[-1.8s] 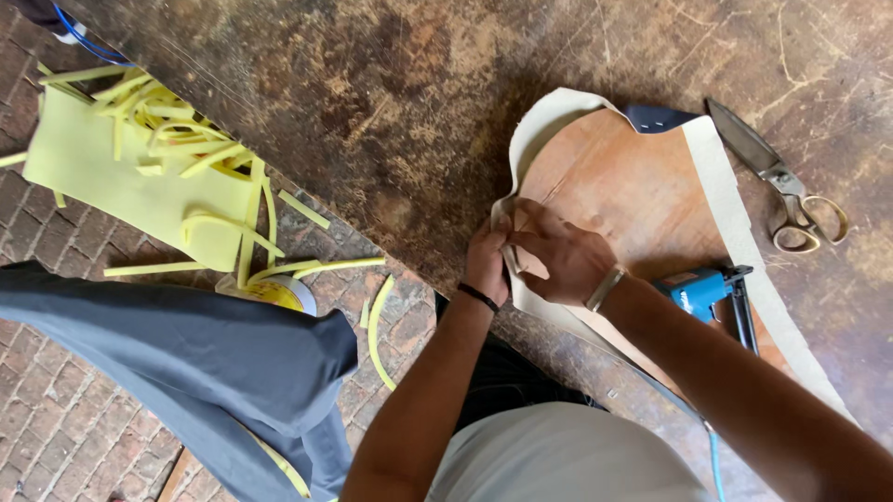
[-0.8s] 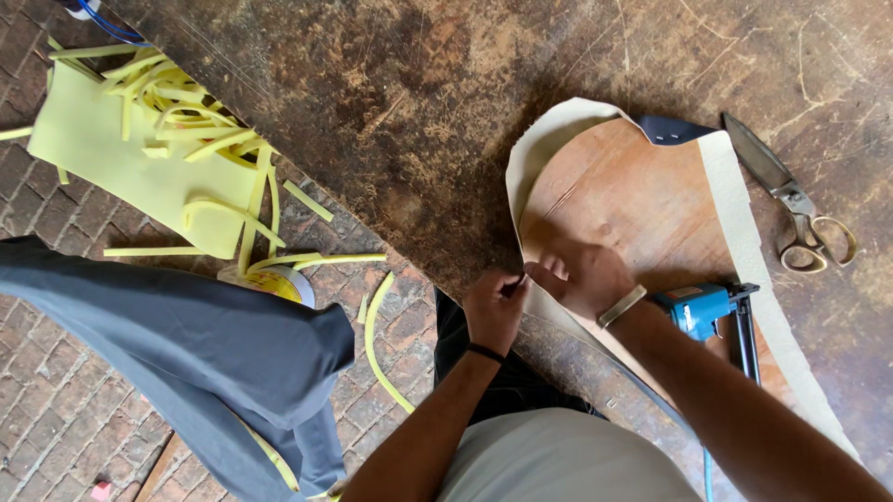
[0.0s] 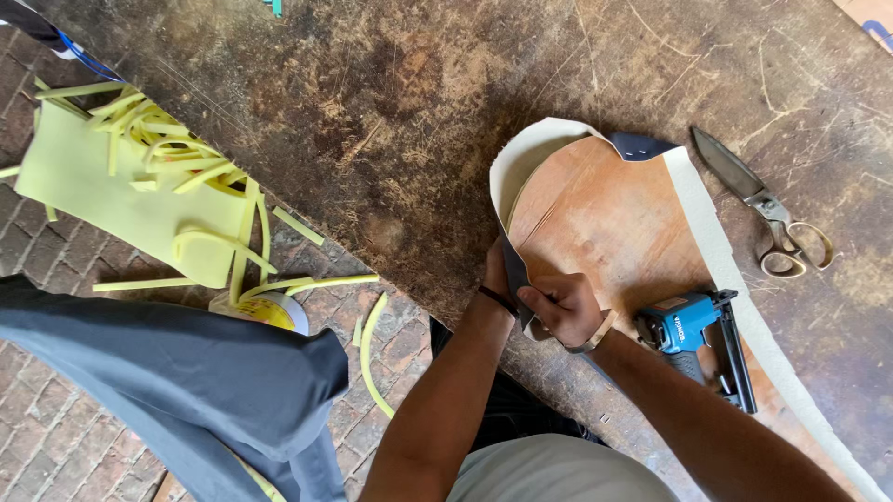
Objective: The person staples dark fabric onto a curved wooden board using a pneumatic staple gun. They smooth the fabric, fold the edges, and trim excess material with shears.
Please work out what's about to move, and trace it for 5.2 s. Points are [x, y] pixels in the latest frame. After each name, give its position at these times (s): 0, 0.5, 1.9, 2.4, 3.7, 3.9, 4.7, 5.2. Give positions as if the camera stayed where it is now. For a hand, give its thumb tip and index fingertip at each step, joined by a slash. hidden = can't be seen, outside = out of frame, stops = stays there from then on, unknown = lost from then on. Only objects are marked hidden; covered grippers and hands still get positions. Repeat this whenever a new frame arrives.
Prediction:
blue pneumatic staple gun: [691, 339] [691, 339] [526, 269] [524, 270] [692, 273] [692, 273] [692, 273] [672, 278]
curved wooden board: [635, 258] [624, 258] [652, 342] [661, 349] [667, 212] [668, 204] [665, 253] [629, 270]
dark fabric with pale backing: [509, 237] [496, 234] [505, 189] [509, 182] [566, 142] [554, 143] [545, 170] [569, 170]
left hand: [510, 218]/[540, 217] [509, 260]/[520, 261] [546, 266]/[508, 228] [550, 267]/[511, 227] [558, 144]/[553, 141] [560, 113]/[567, 115] [553, 191]/[553, 178] [575, 196]/[565, 153]
right hand: [525, 289]/[537, 315] [515, 280]/[523, 301] [551, 290]/[583, 297] [550, 292]/[583, 302] [579, 104]/[551, 156] [572, 124]/[556, 149] [583, 209]/[580, 217] [631, 321]/[681, 303]

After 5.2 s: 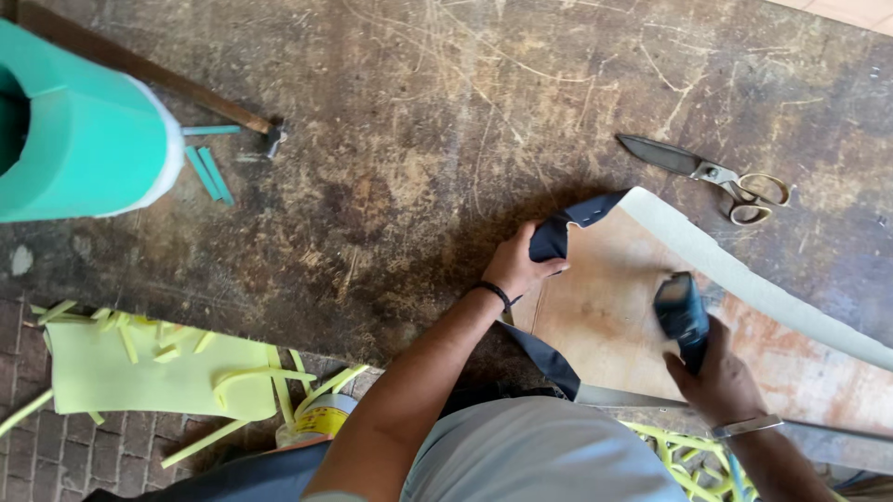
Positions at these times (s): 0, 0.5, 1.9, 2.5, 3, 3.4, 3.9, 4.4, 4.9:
blue pneumatic staple gun: [684, 318] [576, 252] [612, 295] [609, 281] [616, 269] [619, 267] [633, 334] [681, 286] [690, 299]
curved wooden board: [642, 314] [618, 334] [603, 360] [611, 369] [614, 372] [619, 371] [715, 362] [639, 335] [638, 332]
dark fabric with pale backing: [548, 241] [548, 237] [554, 272] [554, 276] [551, 270] [554, 266] [524, 268] [547, 248] [539, 249]
left hand: [565, 265]/[538, 225] [568, 270]/[546, 211] [569, 296]/[557, 264] [570, 295]/[559, 254] [572, 293]/[557, 253] [571, 290]/[559, 254] [492, 240]/[537, 232] [499, 205]/[544, 199] [471, 209]/[536, 205]
right hand: [664, 354]/[701, 319] [587, 281]/[600, 288] [612, 343]/[627, 349] [610, 321]/[620, 324] [615, 307]/[629, 315] [612, 312]/[629, 318] [624, 375]/[649, 329] [671, 325]/[690, 286] [516, 277]/[528, 303]

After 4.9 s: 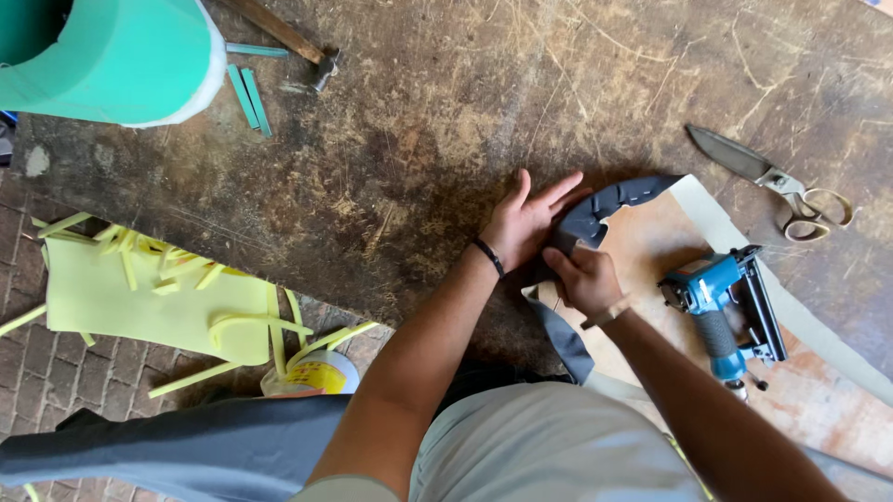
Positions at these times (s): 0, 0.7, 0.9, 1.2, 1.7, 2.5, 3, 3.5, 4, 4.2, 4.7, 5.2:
blue pneumatic staple gun: [714, 304] [714, 304] [714, 304] [714, 304] [725, 295] [656, 248] [711, 273] [731, 318] [731, 318] [731, 318] [731, 318] [721, 297]
curved wooden board: [670, 328] [672, 320] [683, 334] [680, 337] [672, 320] [660, 334] [668, 322] [673, 326] [684, 341] [674, 334] [682, 340] [667, 323]
dark fabric with pale backing: [578, 229] [581, 220] [591, 227] [587, 227] [590, 221] [591, 214] [593, 218] [572, 237] [581, 252] [579, 240] [584, 240] [585, 228]
left hand: [516, 176]/[581, 184] [556, 237]/[572, 229] [569, 242]/[578, 229] [577, 240]/[579, 230] [588, 233]/[583, 228] [588, 230]/[585, 226] [586, 227]/[587, 220] [565, 203]/[593, 230] [554, 258]/[588, 268] [549, 269]/[567, 261] [561, 260]/[568, 254] [575, 255]/[571, 252]
right hand: [548, 255]/[555, 284] [564, 248]/[563, 268] [584, 247]/[611, 235] [594, 237]/[591, 246] [684, 341]/[752, 310] [649, 283]/[678, 290] [684, 295]/[725, 266] [542, 286]/[558, 309] [588, 283]/[591, 308] [571, 277]/[572, 298] [576, 258]/[575, 262] [687, 343]/[742, 324]

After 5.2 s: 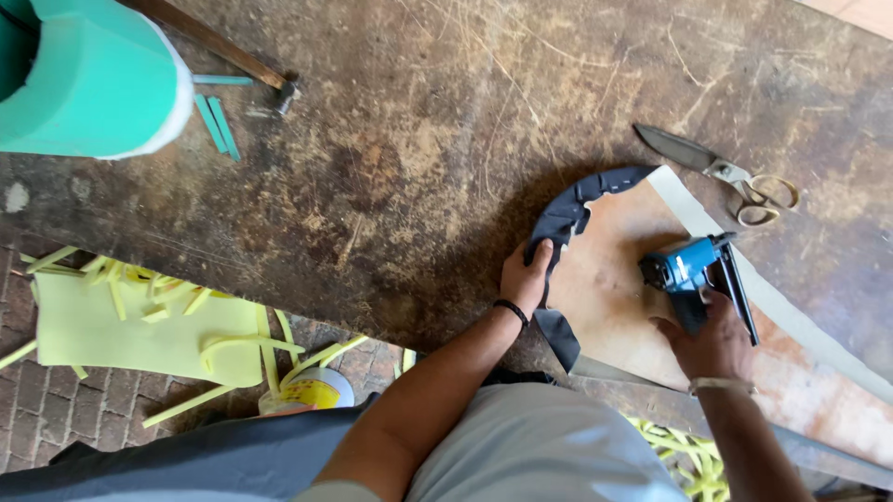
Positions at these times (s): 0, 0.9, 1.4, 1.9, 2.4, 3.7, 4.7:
blue pneumatic staple gun: [689, 276] [612, 271] [675, 272] [713, 302] [713, 302] [713, 286] [595, 281]
curved wooden board: [645, 307] [698, 298] [639, 317] [663, 329] [674, 311] [671, 323] [680, 325]
dark fabric with pale backing: [558, 223] [565, 226] [566, 226] [557, 234] [553, 249] [563, 240] [561, 233]
left hand: [551, 249]/[548, 247] [552, 243]/[553, 238] [551, 243]/[550, 238] [504, 238]/[555, 242] [531, 295]/[558, 284] [552, 273]/[553, 268] [553, 271]/[554, 258]
right hand: [667, 326]/[717, 302] [611, 303]/[635, 303] [652, 298]/[686, 284] [535, 321]/[549, 296] [559, 290]/[567, 295] [691, 328]/[740, 286] [638, 286]/[640, 263]

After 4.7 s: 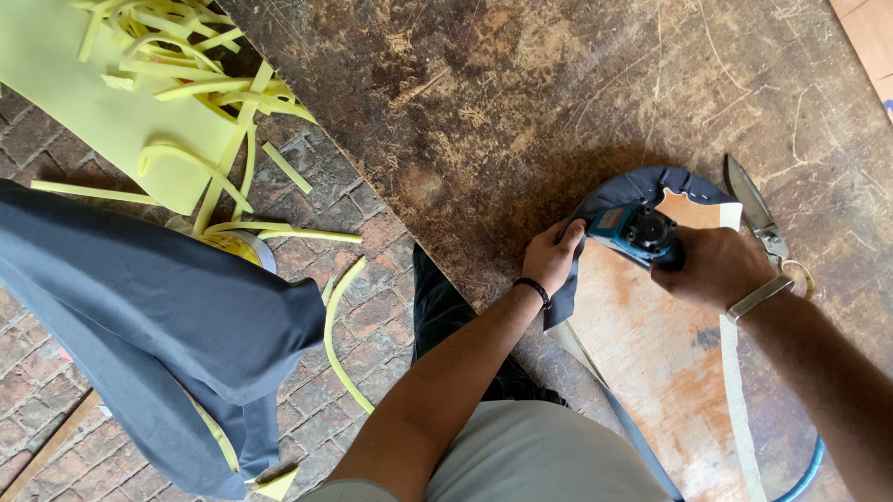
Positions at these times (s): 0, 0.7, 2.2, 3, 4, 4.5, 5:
blue pneumatic staple gun: [638, 236] [613, 270] [650, 391] [719, 446] [726, 353] [713, 352] [713, 352]
curved wooden board: [661, 332] [660, 356] [630, 348] [582, 289] [592, 305] [643, 288] [651, 287]
dark fabric with pale backing: [607, 197] [599, 203] [565, 185] [547, 54] [529, 116] [553, 118] [561, 120]
left hand: [581, 225]/[580, 222] [576, 219]/[583, 225] [554, 191]/[539, 180] [494, 125]/[487, 111] [477, 234]/[464, 241] [503, 230]/[491, 238] [514, 234]/[497, 238]
right hand: [657, 272]/[668, 255] [639, 297]/[641, 279] [642, 411]/[692, 398] [725, 471]/[773, 471] [731, 371]/[760, 361] [529, 213]/[520, 188] [518, 249]/[523, 202]

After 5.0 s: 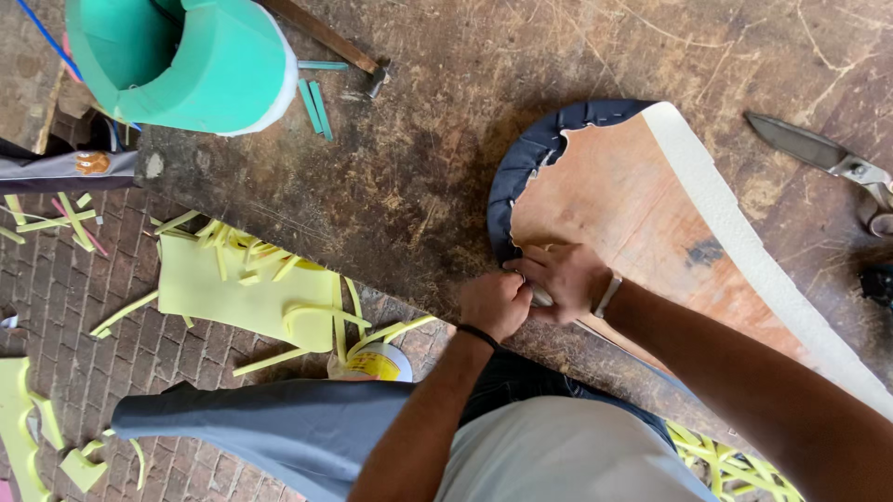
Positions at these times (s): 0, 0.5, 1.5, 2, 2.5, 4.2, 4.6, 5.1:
blue pneumatic staple gun: [879, 283] [879, 283] [879, 283] [879, 283] [879, 283] [879, 283] outside [578, 312]
curved wooden board: [687, 276] [689, 285] [688, 303] [678, 294] [684, 300] [680, 303] [669, 296] [707, 284]
dark fabric with pale backing: [512, 174] [513, 173] [522, 170] [520, 161] [520, 173] [519, 162] [514, 150] [549, 139]
left hand: [529, 284]/[518, 293] [516, 290]/[504, 258] [524, 280]/[507, 259] [516, 251]/[509, 242] [500, 286]/[503, 270] [520, 269]/[508, 255] [510, 263]/[498, 248] [553, 256]/[542, 229]
right hand: [531, 300]/[511, 262] [517, 276]/[520, 267] [643, 490]/[643, 482] [821, 359]/[826, 355] [512, 293]/[516, 275] [842, 328]/[886, 305] [844, 296]/outside [556, 337]/[564, 348]

